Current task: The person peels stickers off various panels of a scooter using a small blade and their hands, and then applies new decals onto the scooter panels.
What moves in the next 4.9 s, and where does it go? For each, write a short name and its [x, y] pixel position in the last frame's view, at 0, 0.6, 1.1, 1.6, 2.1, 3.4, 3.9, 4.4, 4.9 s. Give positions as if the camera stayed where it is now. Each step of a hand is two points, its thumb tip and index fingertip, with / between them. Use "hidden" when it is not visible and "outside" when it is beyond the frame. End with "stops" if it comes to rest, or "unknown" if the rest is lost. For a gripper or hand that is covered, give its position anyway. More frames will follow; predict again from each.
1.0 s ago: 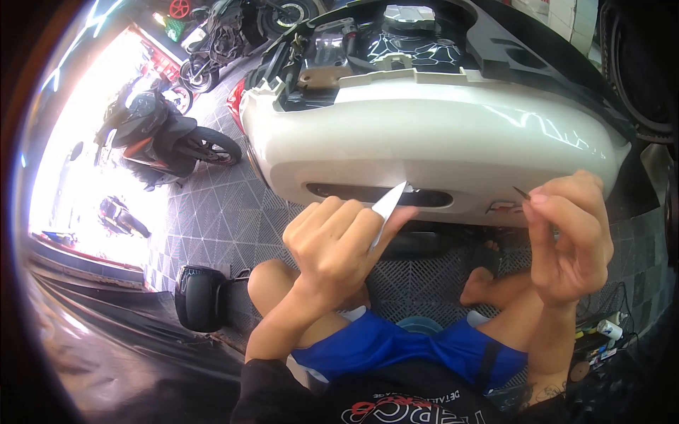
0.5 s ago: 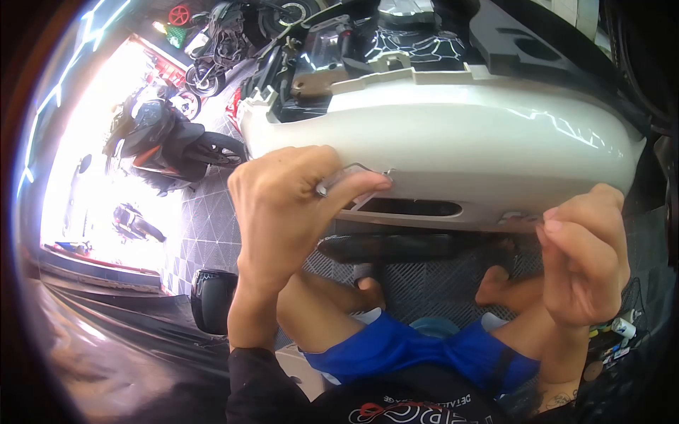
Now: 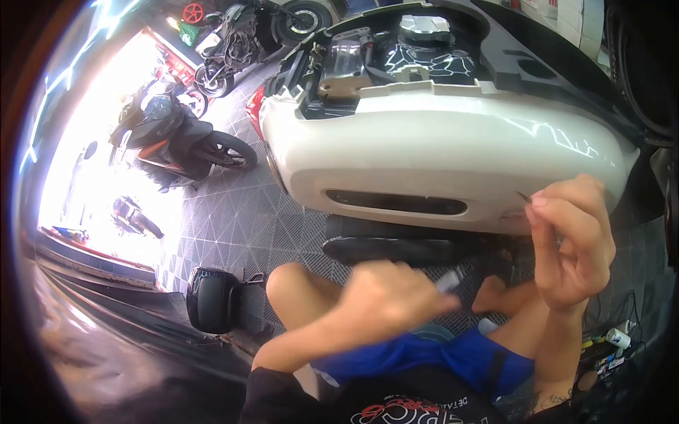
small blade knife with yellow-green handle: [527, 198] [544, 202] [550, 212] [542, 175] [604, 209] [663, 219] hidden hidden hidden
crumpled white sticker scrap: [447, 282] [397, 232] [349, 186] [456, 303] [313, 75] hidden hidden hidden hidden
left hand: [451, 303]/[413, 303] [456, 336]/[435, 332] [358, 166]/[355, 167] [447, 309]/[436, 309] [296, 67]/[262, 7] [621, 214]/[636, 180] [564, 289]/[574, 281] unknown
right hand: [531, 204]/[540, 202] [545, 210]/[557, 206] [549, 218]/[562, 210] [543, 186]/[559, 183] [599, 214]/[619, 218] unknown

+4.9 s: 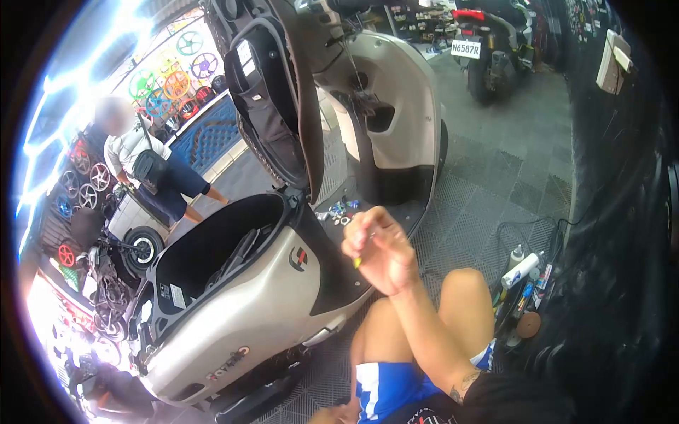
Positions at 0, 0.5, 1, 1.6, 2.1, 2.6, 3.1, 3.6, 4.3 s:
small blade knife with yellow-green handle: [360, 254] [387, 214] [410, 200] [423, 192] [427, 189] [430, 188] [428, 186] [426, 186] [435, 182]
thin translucent sticker strip: hidden hidden hidden hidden [366, 92] [368, 111] [370, 126] [365, 104] hidden
left hand: [334, 402]/[333, 405] [361, 168]/[360, 163] [373, 98]/[372, 90] [369, 98]/[369, 94] [377, 89]/[378, 102] [367, 107]/[371, 115] [372, 132]/[371, 142] [368, 106]/[362, 106] [365, 196]/[367, 186]
right hand: [374, 229]/[366, 227] [390, 201]/[384, 199] [408, 187]/[405, 186] [421, 178]/[417, 178] [425, 175]/[421, 175] [428, 172]/[424, 172] [425, 172]/[422, 171] [423, 172]/[419, 172] [434, 171]/[431, 171]

